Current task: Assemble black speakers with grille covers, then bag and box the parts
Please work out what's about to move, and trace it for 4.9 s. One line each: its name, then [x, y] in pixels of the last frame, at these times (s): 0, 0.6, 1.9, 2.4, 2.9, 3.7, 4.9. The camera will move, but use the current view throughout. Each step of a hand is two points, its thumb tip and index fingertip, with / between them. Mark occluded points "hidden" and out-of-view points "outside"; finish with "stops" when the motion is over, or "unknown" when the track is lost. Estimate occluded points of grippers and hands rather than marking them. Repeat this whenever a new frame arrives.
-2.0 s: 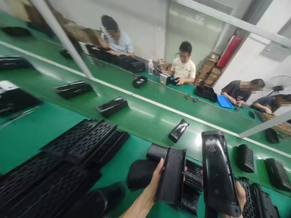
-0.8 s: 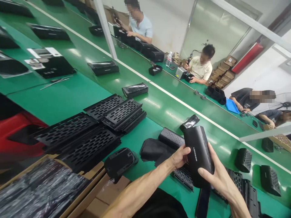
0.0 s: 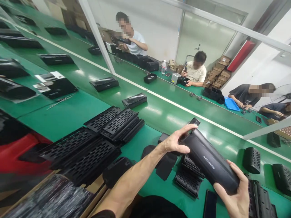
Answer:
black speaker body: [210, 161] [202, 160] [199, 175] [206, 164] [217, 140] [224, 142] [224, 142]
black perforated grille cover: hidden hidden [199, 177] [205, 165] [219, 139] [225, 142] [225, 142]
black mesh cloth sheet: hidden hidden hidden hidden [166, 164] [165, 173] [187, 186]
left hand: [189, 152]/[197, 127] [185, 160]/[185, 138] [182, 162]/[183, 158] [186, 161]/[183, 148] [166, 177]/[164, 177] [157, 185]/[157, 188] [178, 177]/[178, 171]
right hand: [217, 178]/[230, 164] [205, 171]/[206, 148] [212, 182]/[210, 177] [217, 179]/[214, 173] [222, 145]/[219, 143] [172, 181]/[171, 183] [199, 186]/[201, 188]

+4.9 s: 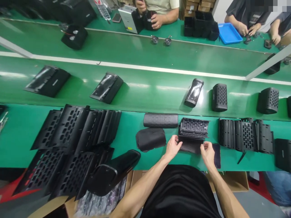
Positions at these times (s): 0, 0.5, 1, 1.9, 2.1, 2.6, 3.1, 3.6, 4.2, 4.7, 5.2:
black speaker body: [194, 93] [194, 93] [194, 93] [194, 93] [194, 93] [194, 93] [194, 93] [194, 93] [194, 93] [194, 93] [207, 91]
black perforated grille cover: [191, 145] [190, 146] [189, 153] [187, 152] [187, 151] [187, 151] [188, 149] [188, 148] [188, 147] [183, 156] [167, 144]
black mesh cloth sheet: [191, 147] [189, 148] [189, 154] [187, 153] [186, 152] [187, 151] [188, 150] [188, 148] [188, 147] [184, 156] [167, 145]
left hand: [180, 143]/[179, 138] [180, 141]/[177, 144] [177, 145]/[171, 149] [172, 144]/[170, 145] [172, 143]/[170, 144] [173, 142]/[170, 144] [174, 149]/[173, 141] [175, 146]/[174, 140] [174, 145]/[173, 140] [175, 134]/[180, 144] [161, 132]/[177, 136]
right hand: [202, 144]/[204, 144] [201, 145]/[203, 144] [204, 149]/[204, 148] [201, 152]/[203, 145] [203, 153]/[202, 146] [204, 154]/[203, 145] [204, 151]/[203, 143] [205, 148]/[203, 143] [205, 145]/[203, 143] [200, 141]/[197, 141] [207, 92]/[208, 93]

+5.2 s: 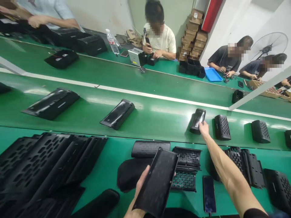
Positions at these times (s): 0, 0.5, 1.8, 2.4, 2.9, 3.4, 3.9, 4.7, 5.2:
black speaker body: [198, 121] [184, 116] [162, 203] [167, 174] [174, 187] [174, 182] [175, 178] [178, 179] [181, 180]
black perforated grille cover: [157, 182] [155, 165] [164, 185] hidden hidden hidden hidden hidden [181, 181]
black mesh cloth sheet: [157, 182] [155, 165] hidden hidden hidden hidden hidden hidden hidden
left hand: [151, 165]/[168, 170] [140, 157]/[163, 154] [157, 183]/[171, 163] [159, 172]/[168, 144] [146, 178]/[152, 136] [159, 172]/[166, 146] [154, 183]/[151, 148] [156, 179]/[157, 150] [158, 168]/[164, 159]
right hand: [198, 119]/[199, 120] [186, 116]/[189, 112] [179, 197]/[187, 152] [183, 184]/[210, 152] [196, 192]/[206, 155] unknown

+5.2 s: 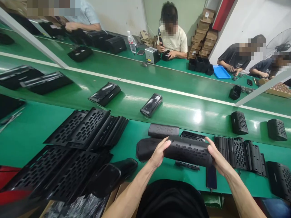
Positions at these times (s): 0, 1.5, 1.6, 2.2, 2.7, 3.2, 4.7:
black speaker body: [188, 151] [202, 113] [207, 115] stops
black perforated grille cover: [188, 154] [203, 112] [209, 114] stops
black perforated grille cover: [187, 166] [187, 166] [187, 166] [187, 166] [187, 167] [187, 166] [178, 166]
black mesh cloth sheet: hidden [152, 149] [155, 150] [188, 161] [187, 168] [187, 167] [178, 166]
left hand: [171, 140]/[174, 138] [158, 154]/[158, 157] [163, 158]/[163, 160] [178, 157]/[178, 155] [178, 158]/[174, 158] [176, 156]/[172, 154] [175, 148]/[180, 159]
right hand: [206, 145]/[203, 139] [207, 116]/[208, 118] [204, 132]/[206, 135] [198, 161]/[200, 159] [198, 161]/[198, 162] [200, 159]/[199, 159] [191, 147]/[187, 148]

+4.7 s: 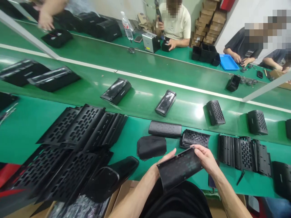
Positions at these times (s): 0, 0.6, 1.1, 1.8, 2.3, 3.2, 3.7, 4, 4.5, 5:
black speaker body: [166, 102] [160, 98] [157, 96] [191, 167] [177, 182] [174, 154] [176, 153] [183, 160] [185, 154] [188, 155]
black perforated grille cover: [180, 168] [151, 158] [138, 161] [176, 154] [170, 161] hidden hidden hidden hidden hidden
black mesh cloth sheet: [180, 168] [151, 159] [139, 160] hidden hidden hidden hidden hidden hidden hidden
left hand: [176, 148]/[183, 159] [138, 149]/[159, 149] [119, 158]/[151, 147] [171, 155]/[184, 141] [174, 166]/[187, 147] [171, 152]/[176, 131] [170, 150]/[179, 129] [161, 151]/[164, 112] [165, 150]/[167, 114] [167, 148]/[168, 121]

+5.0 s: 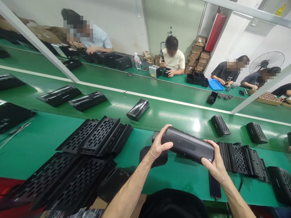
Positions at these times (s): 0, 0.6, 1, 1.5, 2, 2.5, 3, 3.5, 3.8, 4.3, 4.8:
black speaker body: [188, 145] [191, 147] [190, 154] [187, 158] [186, 165] [187, 171] [204, 134] [200, 122] stops
black perforated grille cover: hidden hidden hidden [186, 168] [186, 168] [187, 171] [204, 132] [202, 121] stops
black mesh cloth sheet: [154, 157] [154, 157] [154, 157] [154, 157] [154, 157] [154, 157] [154, 157] [155, 152] [177, 152] [195, 143] [199, 142]
left hand: [172, 143]/[171, 126] [174, 151]/[175, 137] [176, 160]/[174, 139] [171, 154]/[171, 141] [171, 155]/[173, 148] [172, 164]/[172, 153] [164, 157]/[164, 159] [162, 157]/[162, 161] [174, 156]/[173, 160] [183, 145]/[183, 144] [180, 141]/[177, 140]
right hand: [202, 157]/[206, 140] [190, 161]/[196, 139] [196, 164]/[203, 141] [200, 164]/[205, 147] [203, 162]/[201, 153] [203, 174]/[202, 161] [211, 137]/[210, 133] [204, 123]/[208, 123] [177, 153]/[177, 152] [202, 144]/[205, 144] [208, 141]/[209, 143]

